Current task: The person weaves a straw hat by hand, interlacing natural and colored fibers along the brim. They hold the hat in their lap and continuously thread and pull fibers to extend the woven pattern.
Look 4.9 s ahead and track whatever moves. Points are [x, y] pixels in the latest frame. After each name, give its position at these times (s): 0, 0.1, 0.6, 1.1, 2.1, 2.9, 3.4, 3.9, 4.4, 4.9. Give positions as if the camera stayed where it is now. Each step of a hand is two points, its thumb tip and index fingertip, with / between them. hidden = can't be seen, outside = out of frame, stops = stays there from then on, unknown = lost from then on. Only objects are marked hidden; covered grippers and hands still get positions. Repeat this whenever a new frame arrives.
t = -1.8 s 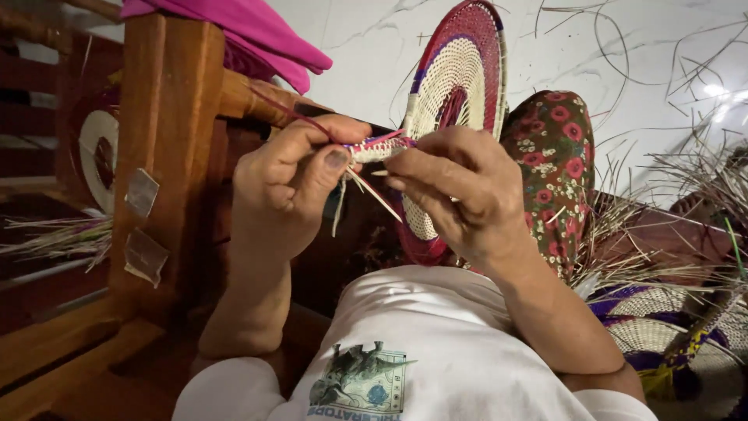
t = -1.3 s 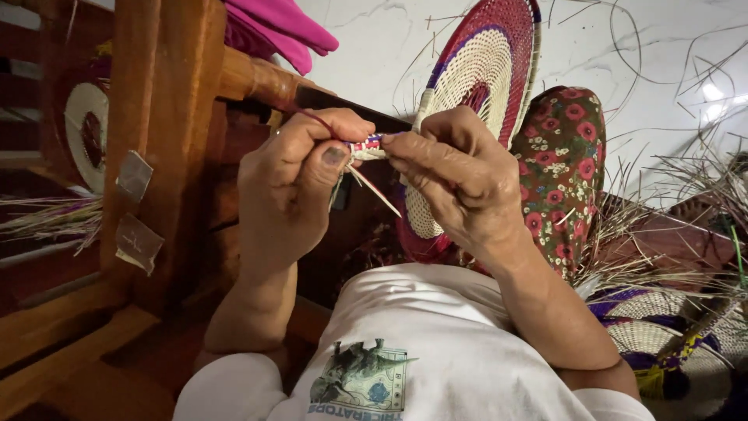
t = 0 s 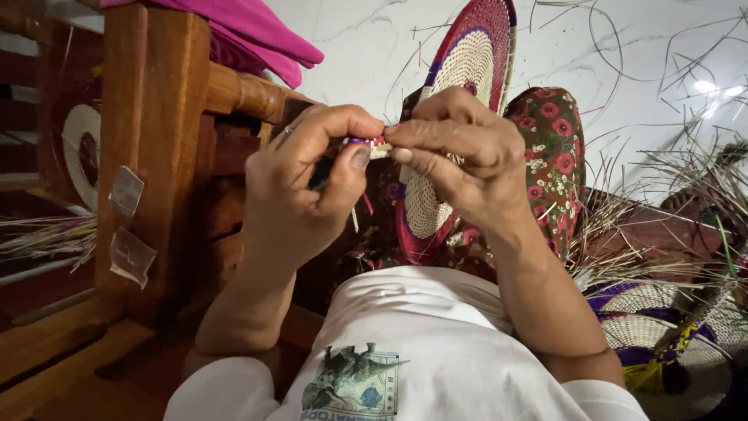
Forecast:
round woven straw piece with red rim and handle: [458, 117] [460, 117] [458, 118] [459, 117] [497, 124] [528, 196] [524, 204] [559, 221] [544, 225] [561, 225]
left hand: [353, 150]/[371, 133] [354, 144]/[377, 131] [353, 143]/[378, 130] [359, 128]/[385, 116] [411, 128]/[434, 101] [432, 149]/[470, 127] [417, 158]/[449, 137] [471, 185]/[483, 124] [433, 220]/[479, 191] [445, 214]/[460, 195]
right hand: [396, 158]/[395, 136] [396, 151]/[395, 132] [395, 150]/[394, 128] [396, 141]/[397, 127] [432, 144]/[442, 116] [460, 162]/[467, 140] [453, 169]/[460, 148] [471, 182]/[499, 137] [447, 196]/[482, 159] [450, 188]/[478, 160]

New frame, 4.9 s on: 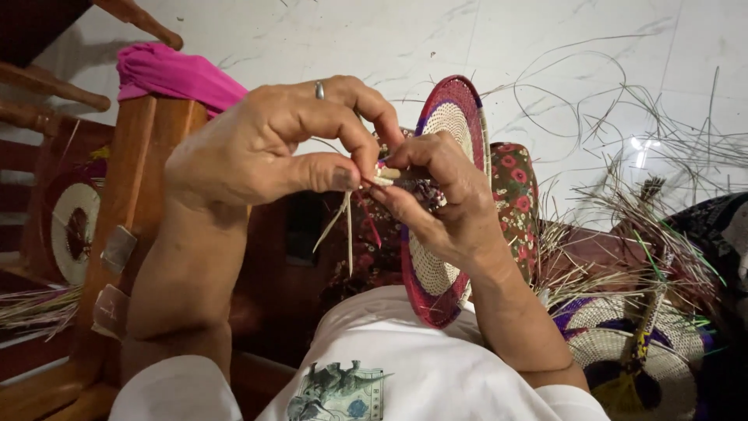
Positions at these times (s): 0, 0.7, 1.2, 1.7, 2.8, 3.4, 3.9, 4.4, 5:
left hand: [357, 181]/[371, 175] [358, 165]/[333, 174] [345, 156]/[332, 164] [338, 152]/[326, 162] [373, 162]/[349, 154] [364, 150]/[386, 143] [393, 165]/[417, 147] [402, 158]/[426, 140] [426, 159]/[458, 139]
right hand: [379, 188]/[395, 168] [368, 185]/[383, 167] [374, 181]/[390, 163] [374, 181]/[392, 164] [373, 183]/[394, 158] [409, 170]/[411, 175] [447, 179]/[445, 181] [477, 173]/[475, 171] [449, 211]/[446, 205]

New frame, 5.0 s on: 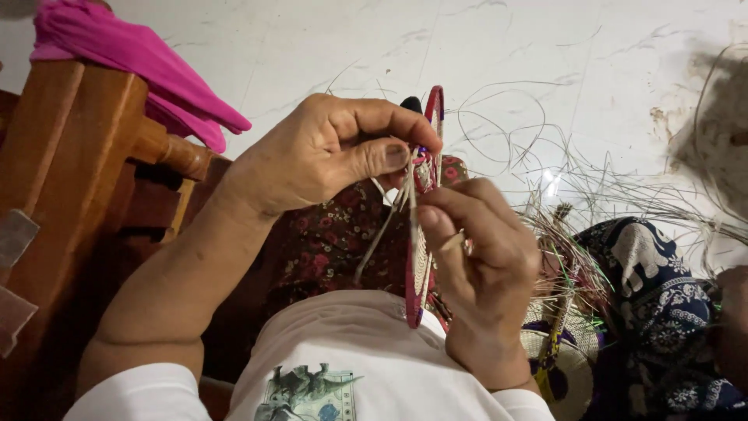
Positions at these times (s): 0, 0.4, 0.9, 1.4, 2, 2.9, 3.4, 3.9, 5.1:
round woven straw piece with red rim and handle: [424, 199] [433, 201] [432, 199] [433, 194] [437, 185] [428, 183] stops
left hand: [409, 158]/[436, 144] [420, 162]/[440, 149] [409, 173]/[432, 150] [390, 161]/[400, 142] [368, 154]/[371, 142] [353, 139]/[354, 125] [340, 130]/[349, 120] [349, 134]/[353, 122] [360, 131]/[368, 131]
right hand: [427, 208]/[420, 204] [410, 199]/[409, 207] [404, 207]/[408, 200] [412, 193]/[415, 201] [373, 196]/[385, 189] [387, 167]/[381, 164] [372, 164]/[369, 146] [373, 167]/[376, 142] [372, 168]/[383, 148]

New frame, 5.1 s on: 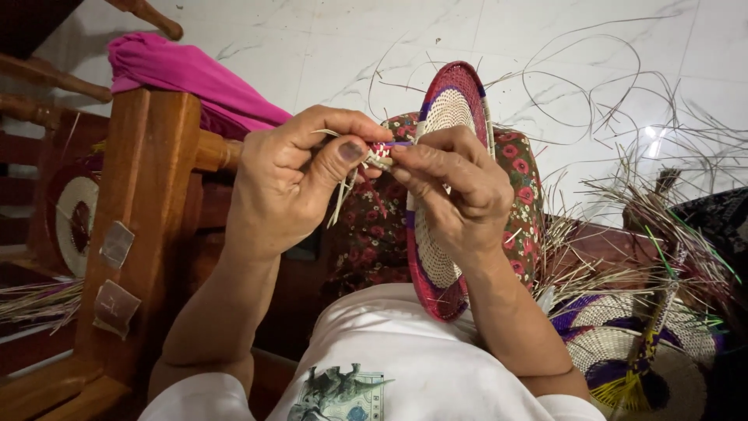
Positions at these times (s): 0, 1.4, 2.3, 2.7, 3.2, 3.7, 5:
left hand: [362, 142]/[379, 136] [378, 191]/[379, 181] [370, 187]/[368, 156] [367, 176]/[371, 162] [366, 171]/[364, 162] [369, 179]/[375, 165] [377, 154]/[375, 136]
right hand: [394, 172]/[402, 151] [422, 193]/[445, 189] [394, 206]/[401, 205] [388, 211]/[399, 204] [394, 201]/[398, 207] [407, 213]/[408, 213] [424, 178]/[413, 156]

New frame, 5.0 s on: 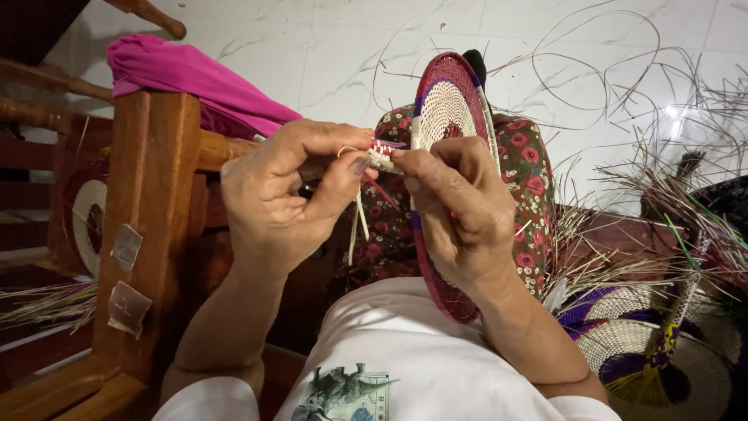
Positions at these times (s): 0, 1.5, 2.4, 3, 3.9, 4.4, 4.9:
round woven straw piece with red rim and handle: [453, 178] [459, 184] [456, 186] [455, 187] [457, 194] [449, 202] [451, 202]
left hand: [364, 153]/[360, 134] [363, 153]/[361, 141] [354, 154]/[352, 146] [352, 148]/[353, 134] [369, 174]/[365, 147] [376, 177]/[388, 156] [373, 167]/[374, 161]
right hand: [417, 175]/[404, 153] [406, 169]/[402, 151] [401, 175]/[391, 150] [404, 171]/[388, 146] [401, 168]/[403, 160] [401, 180]/[411, 174] [400, 184]/[396, 174]

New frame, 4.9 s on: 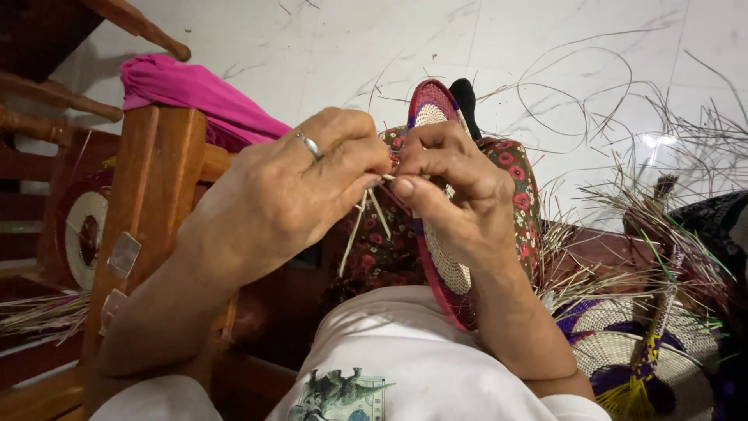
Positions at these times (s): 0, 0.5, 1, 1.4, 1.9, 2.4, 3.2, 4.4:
left hand: [375, 168]/[377, 160] [387, 175]/[388, 161] [370, 159]/[367, 168] [344, 160]/[358, 166] [361, 170]/[360, 182] [365, 183]/[365, 173] [362, 176]/[344, 180] [361, 170]/[350, 167]
right hand: [398, 184]/[395, 175] [396, 186]/[398, 179] [387, 182]/[406, 177] [385, 184]/[405, 173] [381, 185]/[406, 176] [377, 185]/[404, 174] [371, 186]/[397, 176] [366, 181]/[391, 173]

